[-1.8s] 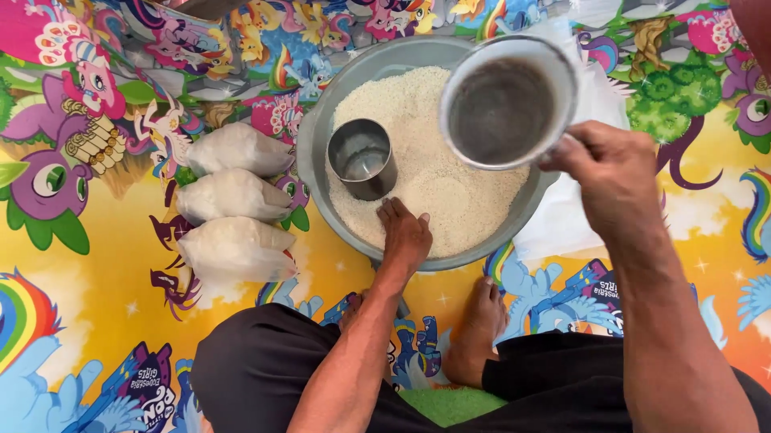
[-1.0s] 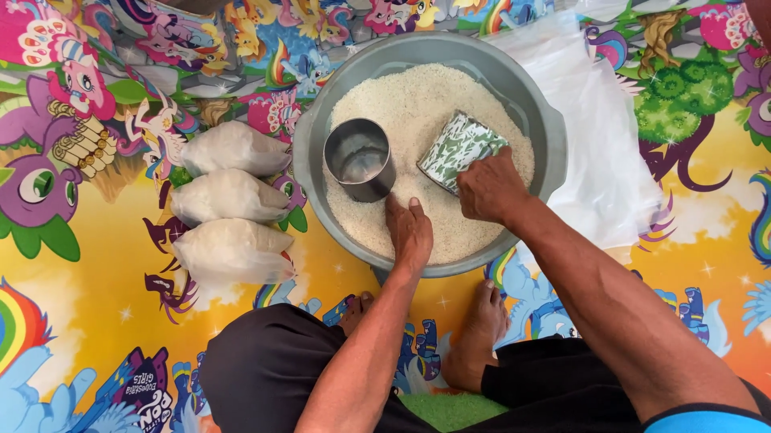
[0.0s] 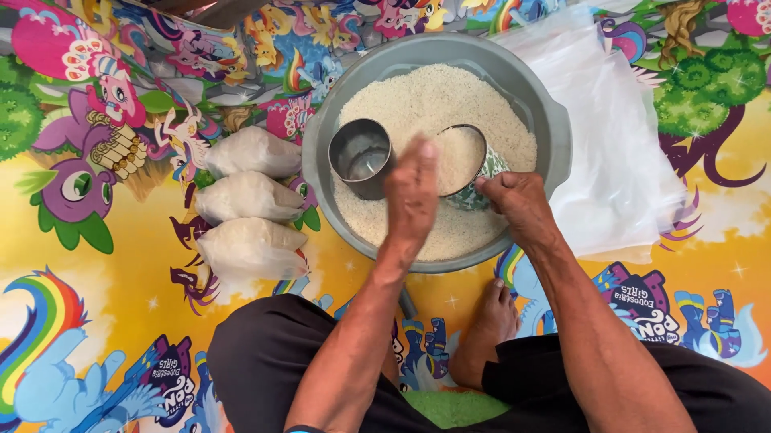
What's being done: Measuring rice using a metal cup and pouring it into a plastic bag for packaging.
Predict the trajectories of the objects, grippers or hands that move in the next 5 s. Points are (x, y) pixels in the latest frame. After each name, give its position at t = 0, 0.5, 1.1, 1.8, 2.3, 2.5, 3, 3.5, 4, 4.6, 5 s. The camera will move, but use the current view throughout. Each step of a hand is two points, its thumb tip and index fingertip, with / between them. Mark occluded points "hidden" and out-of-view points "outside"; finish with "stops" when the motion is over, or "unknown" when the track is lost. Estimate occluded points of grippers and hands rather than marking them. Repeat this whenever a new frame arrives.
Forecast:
green and white enamel mug: (467, 168) (499, 144) (525, 100) (530, 108) (526, 98) (511, 95) (502, 94) (503, 89) (500, 93) (513, 96) (513, 90)
metal measuring cup: (364, 158) (381, 162) (444, 174) (443, 173) (421, 181) stops
left hand: (423, 145)/(427, 131) (365, 174)/(365, 167) (420, 186)/(424, 177) (419, 168)/(408, 178) (341, 173)/(345, 187) (336, 195)/(330, 214) (299, 196)/(307, 211) (306, 207)/(307, 224) (316, 205)/(312, 208) (307, 208)/(308, 222) (305, 209)/(308, 223)
right hand: (478, 181)/(488, 200) (523, 159)/(541, 180) (560, 127)/(572, 149) (544, 129)/(566, 150) (551, 117)/(564, 132) (541, 113)/(554, 129) (516, 114)/(535, 133) (520, 109)/(541, 130) (516, 113)/(535, 135) (523, 120)/(549, 146) (527, 119)/(553, 146)

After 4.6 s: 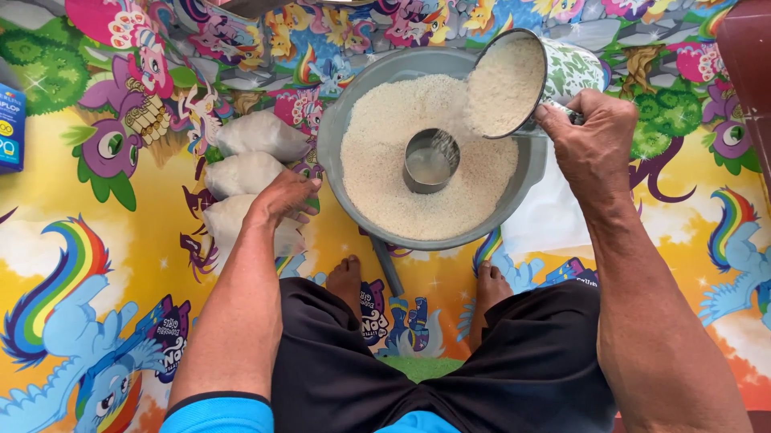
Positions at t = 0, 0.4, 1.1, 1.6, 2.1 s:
right hand: (540, 106)/(561, 129) (545, 104)/(565, 129) (541, 102)/(566, 122) (547, 103)/(576, 121) (537, 100)/(561, 115)

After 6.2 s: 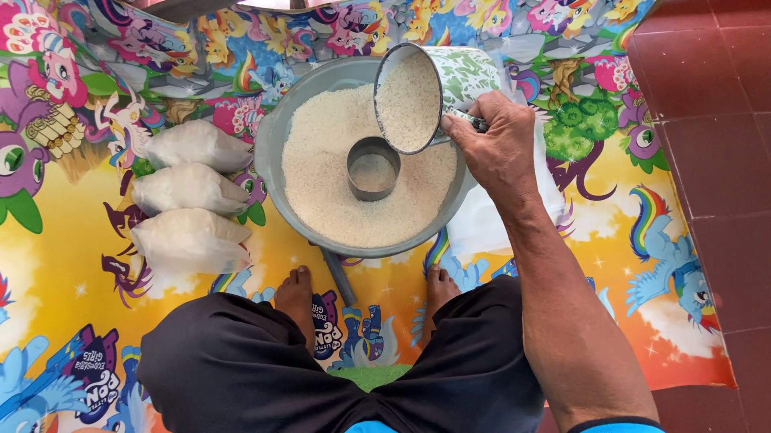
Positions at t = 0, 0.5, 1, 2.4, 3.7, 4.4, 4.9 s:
green and white enamel mug: (438, 94) (437, 97) (440, 96) (438, 91) (455, 79) (447, 79) (442, 82)
right hand: (441, 117)/(463, 129) (443, 118)/(462, 128) (444, 118)/(466, 129) (447, 119)/(473, 133) (461, 110)/(489, 130) (452, 112)/(482, 133) (446, 114)/(475, 133)

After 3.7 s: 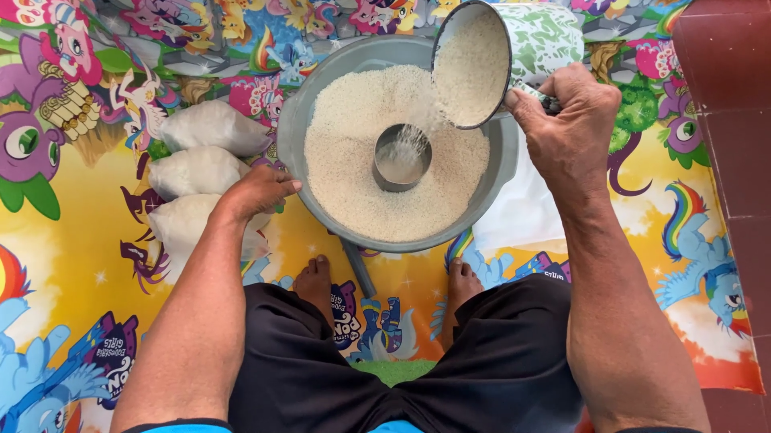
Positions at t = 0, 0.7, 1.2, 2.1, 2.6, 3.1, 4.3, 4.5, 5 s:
green and white enamel mug: (506, 58) (498, 57) (492, 61) (496, 59) (486, 58) (493, 51) (489, 56) (495, 56) (495, 54)
left hand: (296, 189)/(296, 188) (285, 182)/(285, 181) (261, 177)/(262, 180) (262, 180)/(261, 183) (260, 180)/(261, 185) (258, 179)/(258, 187) (251, 181)/(251, 191) stops
right hand: (508, 93)/(540, 115) (499, 95)/(533, 117) (493, 96)/(525, 117) (498, 97)/(527, 118) (490, 94)/(520, 115) (496, 89)/(527, 110) stops

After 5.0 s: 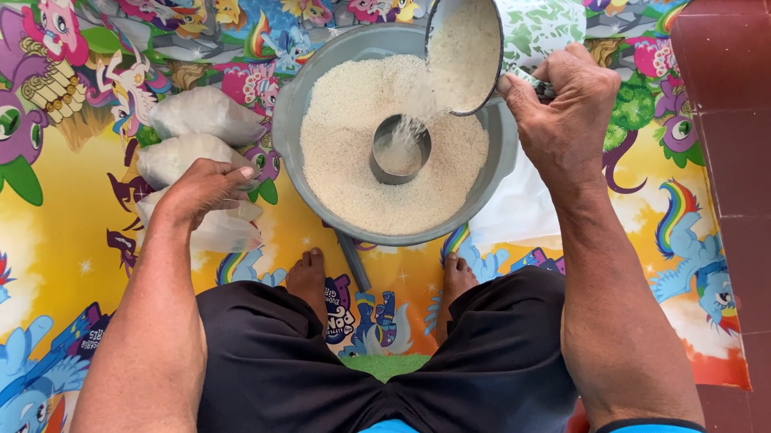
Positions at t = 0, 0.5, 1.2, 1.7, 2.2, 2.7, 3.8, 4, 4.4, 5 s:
right hand: (501, 78)/(537, 102) (505, 71)/(537, 94) (504, 71)/(535, 94) (502, 74)/(535, 97) (505, 69)/(538, 95) (500, 72)/(539, 94) (506, 61)/(540, 86) (503, 63)/(540, 89) (499, 63)/(539, 89) (505, 63)/(540, 89)

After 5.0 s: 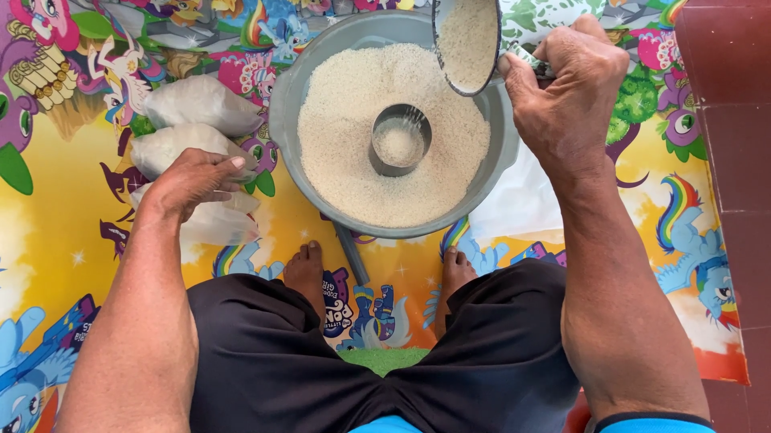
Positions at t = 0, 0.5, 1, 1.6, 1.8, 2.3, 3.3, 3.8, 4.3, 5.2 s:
green and white enamel mug: (513, 29) (504, 33) (502, 35) (501, 35) (498, 36) (499, 36) (495, 37) stops
right hand: (505, 57)/(540, 84) (497, 60)/(537, 88) (496, 57)/(532, 84) (498, 57)/(538, 84) (493, 58)/(536, 86) (494, 58)/(535, 84) (494, 54)/(538, 86) (492, 54)/(540, 87) (493, 47)/(542, 85) (489, 48)/(539, 87)

